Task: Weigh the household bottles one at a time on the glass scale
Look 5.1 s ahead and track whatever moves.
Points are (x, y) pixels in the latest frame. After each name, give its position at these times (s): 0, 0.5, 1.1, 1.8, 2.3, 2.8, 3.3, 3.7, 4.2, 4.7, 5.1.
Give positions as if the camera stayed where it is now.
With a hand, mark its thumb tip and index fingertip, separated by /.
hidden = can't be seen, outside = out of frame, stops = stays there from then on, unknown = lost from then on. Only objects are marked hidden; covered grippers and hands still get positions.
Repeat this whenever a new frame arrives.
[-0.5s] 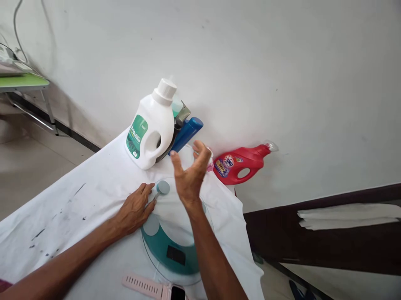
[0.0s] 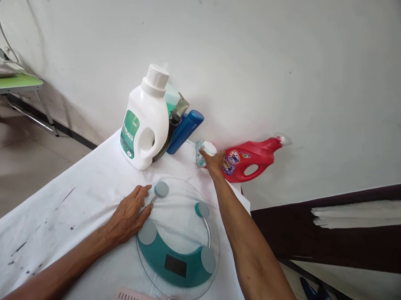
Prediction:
pack of wet wipes: (208, 157) (211, 159) (188, 220) stops
left hand: (151, 202)/(154, 188) (149, 203)/(154, 189) (150, 205)/(153, 189) (152, 206)/(153, 189) (152, 206)/(153, 190) (151, 206)/(153, 189) (152, 205)/(151, 187) (152, 239)/(144, 211) (153, 260)/(143, 245) (148, 257)/(140, 244) (150, 261)/(142, 248)

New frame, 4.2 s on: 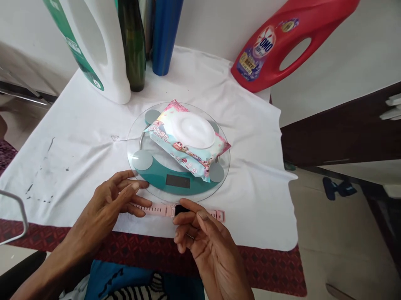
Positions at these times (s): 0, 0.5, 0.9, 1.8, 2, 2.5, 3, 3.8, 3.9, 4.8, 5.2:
pack of wet wipes: (189, 137) (189, 137) (189, 137) (190, 130) (191, 129) stops
left hand: (142, 180)/(140, 173) (140, 179)/(137, 173) (140, 181)/(139, 175) (161, 175)/(157, 186) (161, 175)/(159, 187) (161, 177)/(161, 188) (162, 178)/(163, 189) (167, 179)/(166, 192) stops
right hand: (200, 210)/(182, 203) (216, 207)/(204, 201) (209, 203)/(200, 207) (195, 186)/(190, 196) (199, 183)/(186, 190) (193, 185)/(188, 183) (193, 187)/(191, 184) (200, 186)/(195, 187) (200, 185)/(197, 192) (201, 186)/(195, 190) (195, 190)/(190, 195)

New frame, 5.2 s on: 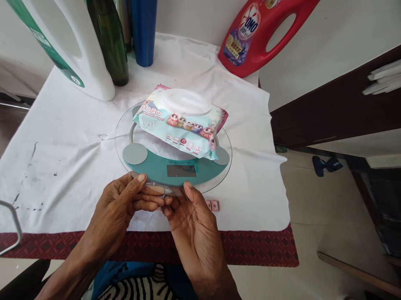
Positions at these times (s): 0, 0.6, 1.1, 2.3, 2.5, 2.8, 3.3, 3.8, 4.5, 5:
left hand: (158, 174)/(157, 187) (158, 178)/(160, 190) (161, 178)/(164, 189) (164, 179)/(167, 191) (164, 179)/(167, 190) (166, 180)/(169, 191) (170, 181)/(173, 193) stops
right hand: (186, 181)/(183, 187) (193, 182)/(188, 183) (196, 181)/(194, 181) (194, 186)/(192, 192) (197, 185)/(193, 190) (199, 185)/(197, 191) (203, 186)/(200, 180) (201, 187)/(196, 179) (203, 186)/(200, 184) (200, 190)/(202, 187)

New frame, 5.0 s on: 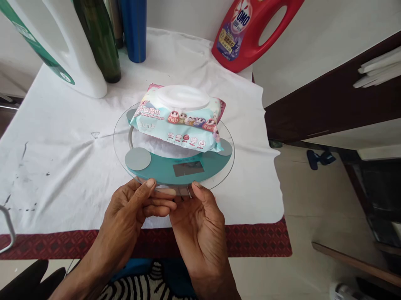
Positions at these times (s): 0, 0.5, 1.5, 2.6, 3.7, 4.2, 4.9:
pack of wet wipes: (178, 116) (178, 117) (177, 123) (166, 132) (144, 63) stops
red OMO detergent bottle: (255, 27) (255, 27) (255, 27) (255, 27) (255, 27) (260, 22) (376, 43)
left hand: (164, 178)/(167, 189) (163, 178)/(166, 189) (156, 183)/(158, 188) (96, 125)/(106, 140) (112, 124)/(117, 137) stops
right hand: (193, 184)/(195, 181) (189, 185)/(192, 182) (197, 207)/(186, 204) (157, 143)/(173, 111) (231, 3)/outside outside/(272, 13) outside

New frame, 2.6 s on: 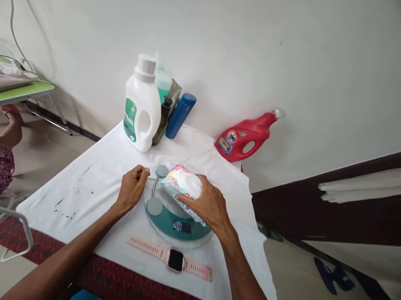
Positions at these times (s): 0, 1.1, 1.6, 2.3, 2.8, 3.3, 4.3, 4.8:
pack of wet wipes: (185, 188) (177, 141) stops
red OMO detergent bottle: (246, 138) (246, 138) (247, 139) (300, 181) (250, 172) (241, 175) (245, 175) (245, 175)
right hand: (178, 194)/(192, 176) (230, 137)/(252, 134) (246, 134)/(252, 144) (295, 184)/(299, 210) (237, 189)/(249, 217) (234, 197)/(237, 217) (235, 203)/(232, 220) (231, 204)/(229, 217)

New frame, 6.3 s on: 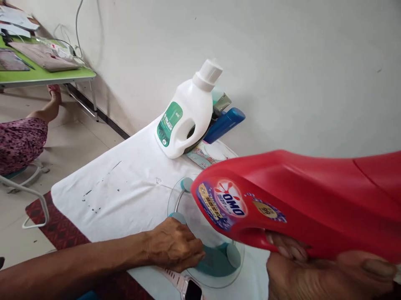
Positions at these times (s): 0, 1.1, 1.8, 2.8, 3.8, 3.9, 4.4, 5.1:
white detergent bottle with green label: (187, 112) (187, 112) (200, 94) (308, 214) (280, 203) (280, 203) (280, 203) (261, 206)
red OMO detergent bottle: (294, 204) (180, 134) stops
left hand: (205, 256)/(192, 255) (194, 209)/(198, 196) (190, 206)/(188, 181) (190, 202)/(185, 183) stops
right hand: (323, 221)/(320, 261) (217, 134)/(212, 136) (208, 108)/(204, 125) outside/(369, 284) (322, 283)/(285, 261) (302, 276)/(274, 260) (280, 261)/(259, 254) (339, 259)/(302, 239)

